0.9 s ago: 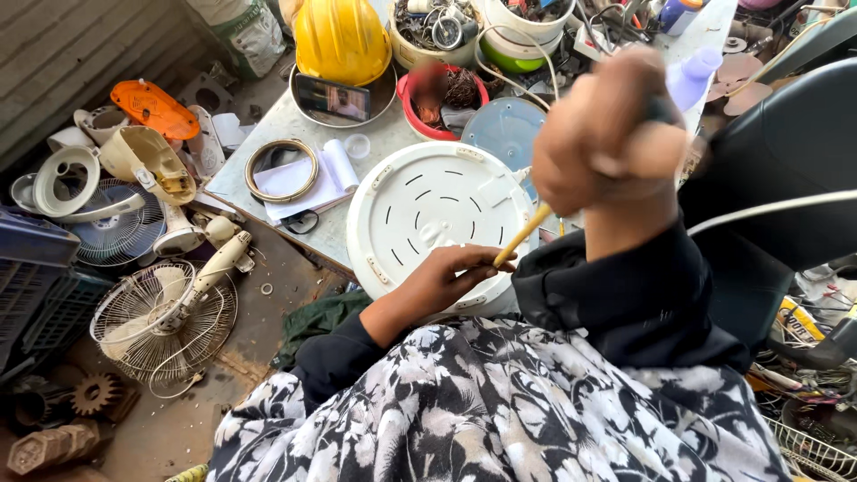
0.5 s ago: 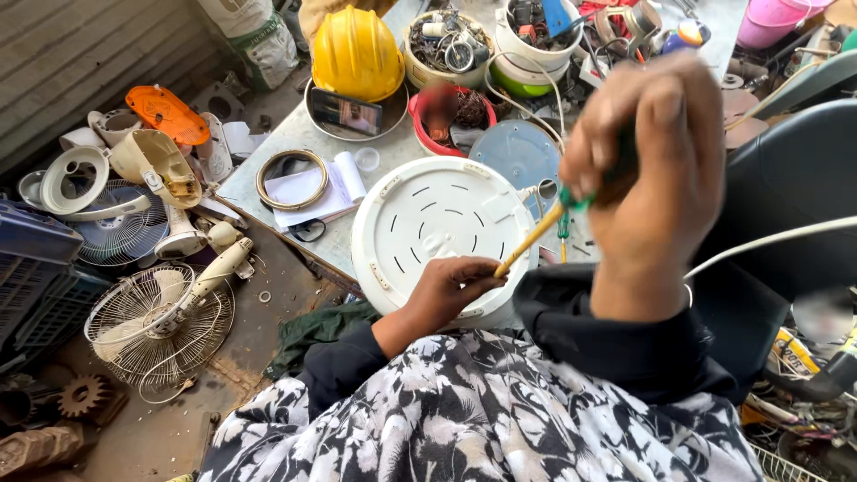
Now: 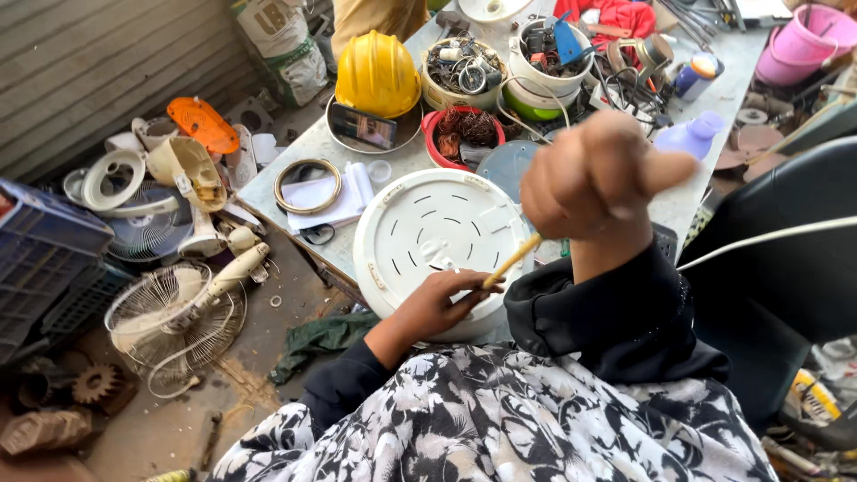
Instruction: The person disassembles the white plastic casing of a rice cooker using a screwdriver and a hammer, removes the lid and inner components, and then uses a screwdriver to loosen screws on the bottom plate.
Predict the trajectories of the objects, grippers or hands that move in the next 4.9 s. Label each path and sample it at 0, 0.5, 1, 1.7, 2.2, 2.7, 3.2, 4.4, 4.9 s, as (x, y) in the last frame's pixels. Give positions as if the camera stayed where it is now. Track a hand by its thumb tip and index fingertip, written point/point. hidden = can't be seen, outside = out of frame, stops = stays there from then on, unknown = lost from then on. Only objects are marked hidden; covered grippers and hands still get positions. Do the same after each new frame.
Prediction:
screwdriver with green handle and long yellow shaft: (536, 240) (570, 233) (526, 230) (535, 210) (527, 207) (524, 190) (509, 219) (535, 208) (533, 231)
right hand: (679, 157)/(615, 205) (721, 127)/(658, 189) (646, 125)/(588, 165) (707, 103)/(632, 166) (637, 143)/(602, 164) (635, 139)/(597, 177) (665, 140)/(608, 189) (694, 157)/(635, 178) (719, 178)/(636, 213)

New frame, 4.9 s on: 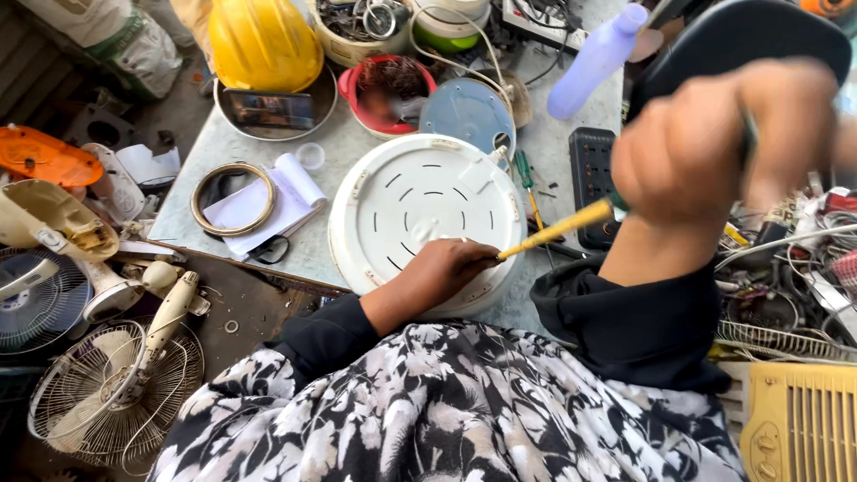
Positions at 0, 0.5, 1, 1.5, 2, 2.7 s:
screwdriver with green handle and long yellow shaft: (607, 206) (607, 229) (621, 238) (595, 257) (606, 253) (589, 194)
right hand: (842, 108)/(731, 161) outside/(757, 229) (805, 201)/(775, 227) outside/(740, 278) (839, 183)/(740, 231) (816, 124)/(681, 167)

